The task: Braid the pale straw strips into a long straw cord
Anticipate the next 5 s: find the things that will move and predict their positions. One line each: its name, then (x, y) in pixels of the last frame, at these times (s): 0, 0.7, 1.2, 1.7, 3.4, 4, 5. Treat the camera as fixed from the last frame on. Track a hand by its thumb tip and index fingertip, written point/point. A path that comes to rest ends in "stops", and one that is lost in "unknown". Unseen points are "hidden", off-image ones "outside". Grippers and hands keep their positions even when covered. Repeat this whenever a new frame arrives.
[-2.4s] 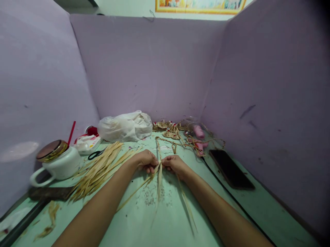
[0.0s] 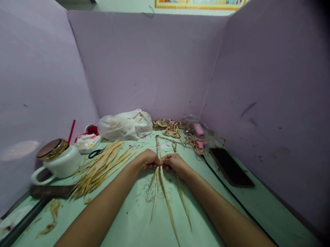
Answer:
right hand: (162, 162)/(161, 163) (163, 163)/(163, 164) (163, 162)/(165, 163) (163, 162)/(164, 164) (161, 170)/(161, 172) (161, 164)/(159, 166) (173, 177)/(177, 179)

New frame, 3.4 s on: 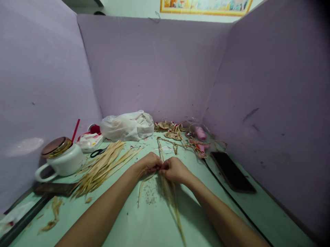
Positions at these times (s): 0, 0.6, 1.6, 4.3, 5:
right hand: (162, 172)/(162, 174) (163, 166)/(161, 167) (174, 180)/(178, 182) (165, 167)/(167, 168) (168, 169)/(168, 173)

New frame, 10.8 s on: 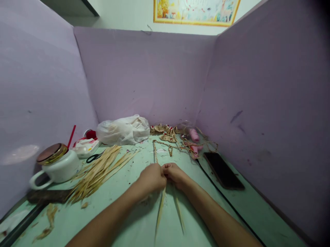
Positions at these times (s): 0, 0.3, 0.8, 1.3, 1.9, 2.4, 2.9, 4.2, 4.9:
left hand: (162, 178)/(162, 180) (157, 170)/(160, 172) (159, 175)/(158, 176) unknown
right hand: (161, 174)/(161, 173) (160, 171)/(161, 173) (161, 175)/(159, 175) (159, 179)/(159, 182) (158, 170)/(158, 173) (159, 176)/(160, 177) (161, 177)/(160, 176) (160, 174)/(160, 177) (162, 175)/(163, 176)

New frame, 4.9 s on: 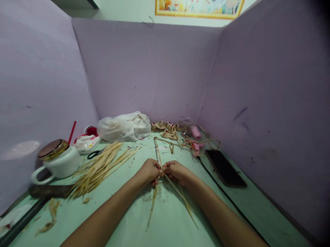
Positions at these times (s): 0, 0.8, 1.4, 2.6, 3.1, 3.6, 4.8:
left hand: (162, 173)/(163, 174) (159, 176)/(159, 176) (164, 170)/(160, 174) (162, 173)/(160, 174) (159, 173)/(157, 173) (158, 171)/(157, 172) (162, 182)/(160, 183)
right hand: (163, 172)/(164, 172) (162, 171)/(163, 172) (163, 170)/(164, 171) (165, 173)/(164, 173) (161, 178)/(160, 178) (164, 162)/(163, 166) (162, 175)/(162, 176)

